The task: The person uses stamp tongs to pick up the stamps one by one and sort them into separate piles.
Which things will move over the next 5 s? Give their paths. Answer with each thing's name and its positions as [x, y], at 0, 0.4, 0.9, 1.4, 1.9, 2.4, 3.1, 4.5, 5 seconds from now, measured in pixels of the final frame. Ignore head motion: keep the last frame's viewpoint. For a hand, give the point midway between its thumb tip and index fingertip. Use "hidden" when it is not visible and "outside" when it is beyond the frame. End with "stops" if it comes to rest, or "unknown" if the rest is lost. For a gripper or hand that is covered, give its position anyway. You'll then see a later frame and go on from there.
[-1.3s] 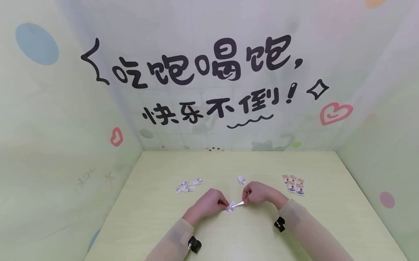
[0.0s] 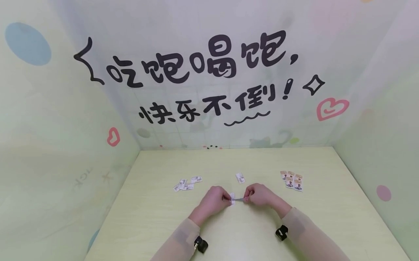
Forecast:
metal stamp tongs: [242, 199] [242, 200] [243, 201] [243, 201] [243, 201] [242, 201] [243, 199] [255, 185] [255, 181]
white and purple stamp: [232, 199] [233, 199] [233, 199] [233, 199] [233, 199] [233, 198] [232, 197] [245, 180] [244, 177]
left hand: [224, 202] [224, 201] [225, 201] [225, 201] [225, 201] [225, 200] [208, 193] [188, 180] [189, 179]
right hand: [238, 200] [239, 201] [239, 201] [239, 201] [239, 201] [239, 202] [239, 200] [250, 186] [250, 183]

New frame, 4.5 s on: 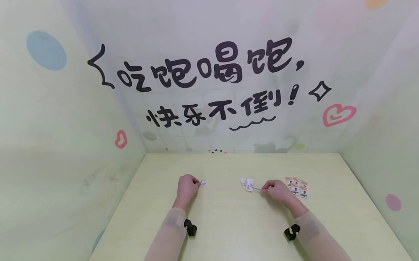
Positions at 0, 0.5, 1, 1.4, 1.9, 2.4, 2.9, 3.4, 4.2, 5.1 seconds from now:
metal stamp tongs: [260, 189] [260, 186] [261, 187] [263, 188] [265, 186] [263, 183] [255, 183] [228, 184] [212, 184] [210, 185]
right hand: [255, 190] [255, 188] [256, 189] [259, 189] [259, 188] [258, 186] [249, 185] [224, 186] [207, 186] [205, 187]

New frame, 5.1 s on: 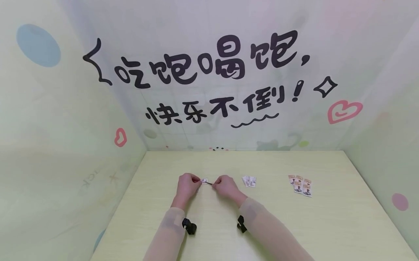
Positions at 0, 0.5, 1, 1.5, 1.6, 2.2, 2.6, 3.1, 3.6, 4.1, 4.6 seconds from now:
metal stamp tongs: [211, 183] [221, 184] [228, 188] [228, 196] [229, 196] [230, 195] [230, 196] [233, 197] stops
white and purple stamp: [204, 181] [211, 181] [218, 185] [221, 190] [221, 192] [221, 193] [221, 195] [224, 196] stops
left hand: [195, 181] [195, 177] [196, 179] [212, 189] [213, 190] [212, 192] [212, 193] [217, 195] stops
right hand: [207, 186] [216, 186] [223, 190] [224, 197] [224, 198] [225, 197] [225, 196] [229, 199] stops

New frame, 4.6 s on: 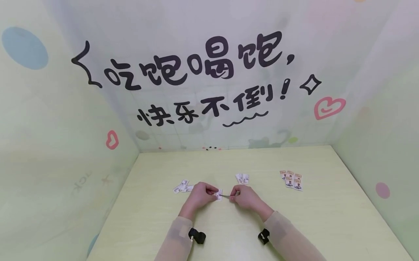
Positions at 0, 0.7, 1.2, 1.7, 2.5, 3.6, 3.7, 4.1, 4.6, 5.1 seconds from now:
metal stamp tongs: [228, 196] [228, 196] [228, 196] [228, 196] [237, 195] [252, 187] [253, 187] stops
white and purple stamp: [219, 194] [218, 195] [219, 195] [219, 195] [227, 193] [242, 184] stops
left hand: [211, 194] [211, 194] [211, 195] [212, 194] [207, 190] [180, 186] stops
right hand: [223, 198] [224, 198] [223, 198] [224, 197] [232, 196] [247, 189] [248, 189] stops

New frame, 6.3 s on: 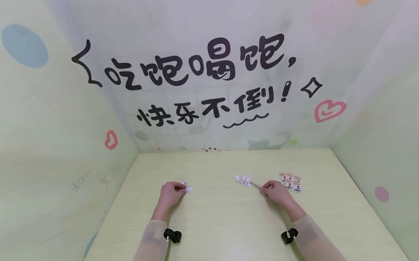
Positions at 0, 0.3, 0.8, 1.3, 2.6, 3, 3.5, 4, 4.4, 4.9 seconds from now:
metal stamp tongs: [259, 187] [260, 189] [260, 189] [261, 189] [204, 191] [201, 191] [198, 192] [196, 192] [198, 192] [203, 193]
right hand: [255, 189] [255, 191] [256, 192] [255, 192] [199, 193] [196, 194] [193, 195] [192, 195] [193, 195] [199, 194]

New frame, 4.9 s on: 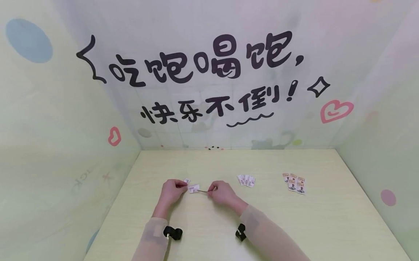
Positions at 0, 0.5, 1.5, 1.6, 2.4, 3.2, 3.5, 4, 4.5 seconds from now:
metal stamp tongs: [206, 191] [220, 190] [226, 196] [226, 196] [227, 196] [224, 196] [225, 195] [231, 203] [232, 198]
white and purple stamp: [194, 188] [208, 188] [215, 197] [216, 197] [216, 196] [215, 194] [216, 194] [221, 204] [222, 201]
left hand: [180, 186] [180, 183] [205, 197] [206, 199] [207, 200] [207, 198] [208, 197] [212, 203] [213, 201]
right hand: [202, 193] [215, 191] [224, 195] [224, 196] [224, 197] [220, 197] [222, 197] [230, 202] [229, 199]

